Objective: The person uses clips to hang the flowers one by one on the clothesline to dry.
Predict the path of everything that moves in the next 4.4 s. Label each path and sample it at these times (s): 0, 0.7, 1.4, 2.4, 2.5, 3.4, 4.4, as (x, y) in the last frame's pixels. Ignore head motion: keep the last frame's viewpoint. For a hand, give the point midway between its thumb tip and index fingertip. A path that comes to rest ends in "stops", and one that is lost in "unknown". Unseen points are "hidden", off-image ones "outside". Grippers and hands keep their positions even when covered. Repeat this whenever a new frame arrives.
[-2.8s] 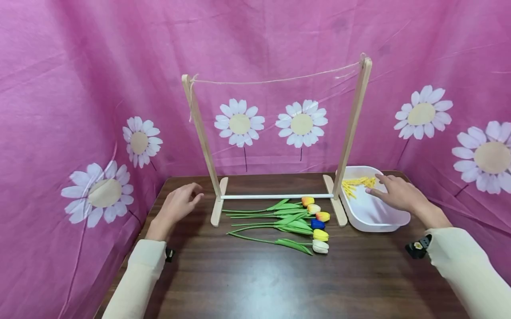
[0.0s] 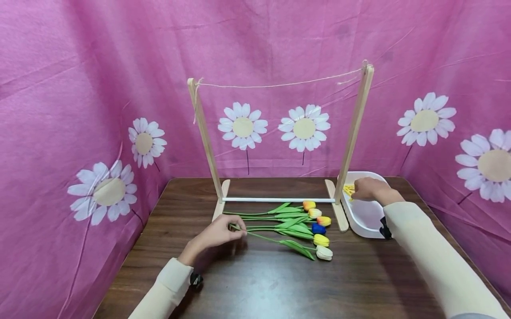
white tulip: (281, 242) (273, 225) (267, 213) (246, 184) (244, 179) (228, 148) (227, 130)
yellow clothespin: hidden (362, 185) (357, 179) (372, 138) (372, 135) (310, 134) (245, 93)
left hand: (250, 236) (251, 205) (263, 203) (250, 170) (247, 165) (230, 130) (228, 108)
right hand: (365, 198) (368, 191) (362, 181) (377, 139) (377, 135) (318, 131) (251, 79)

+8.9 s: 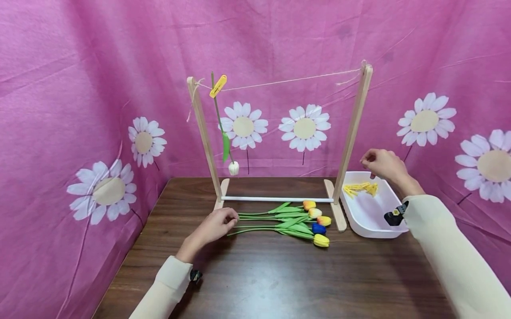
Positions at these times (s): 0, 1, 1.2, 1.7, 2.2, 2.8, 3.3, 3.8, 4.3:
yellow tulip: (279, 229) (279, 230) (279, 230) (280, 229) (279, 226) (271, 219) (270, 216) (269, 212) (268, 205)
yellow clothespin: hidden hidden hidden hidden (351, 189) (358, 182) (361, 179) (356, 168) (359, 153)
left hand: (241, 223) (242, 235) (243, 233) (246, 230) (247, 220) (246, 203) (258, 197) (266, 199) (270, 195)
right hand: (370, 162) (359, 196) (361, 199) (359, 198) (365, 197) (369, 183) (368, 182) (363, 168) (366, 150)

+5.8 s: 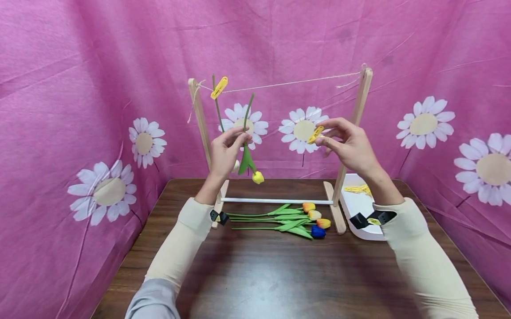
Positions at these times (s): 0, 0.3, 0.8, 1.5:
yellow tulip: (245, 145) (241, 137) (240, 133) (240, 131)
yellow clothespin: (315, 135) (301, 135) (279, 115) (254, 83)
left hand: (252, 130) (248, 120) (246, 113) (245, 111)
right hand: (324, 132) (308, 131) (287, 107) (264, 68)

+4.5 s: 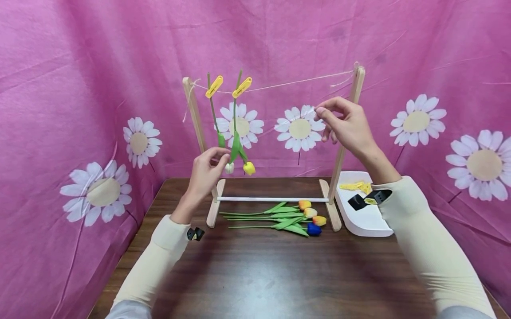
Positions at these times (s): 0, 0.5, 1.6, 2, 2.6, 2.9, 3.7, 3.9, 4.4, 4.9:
blue tulip: (275, 227) (275, 227) (275, 227) (275, 227) (273, 227) (274, 227) (274, 225) (274, 223) (273, 216) (267, 203)
yellow clothespin: hidden hidden hidden hidden hidden (351, 196) (350, 191) (352, 184) (353, 175) (352, 168)
left hand: (233, 154) (233, 177) (240, 217) (240, 228) (238, 230) (241, 230) (245, 227) (245, 223) (247, 205) (247, 187)
right hand: (323, 108) (355, 119) (357, 172) (355, 180) unknown

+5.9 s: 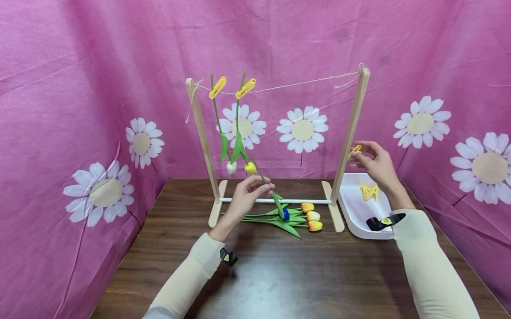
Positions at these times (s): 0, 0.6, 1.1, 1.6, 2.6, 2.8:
blue tulip: (272, 192) (270, 173) (265, 157) (265, 141) (263, 133) hidden
yellow clothespin: (354, 152) (364, 131) (354, 127) (328, 133) (288, 95) hidden
left hand: (275, 185) (277, 166) (272, 146) (273, 129) (271, 121) unknown
right hand: (362, 149) (372, 128) (363, 123) (336, 129) (297, 82) unknown

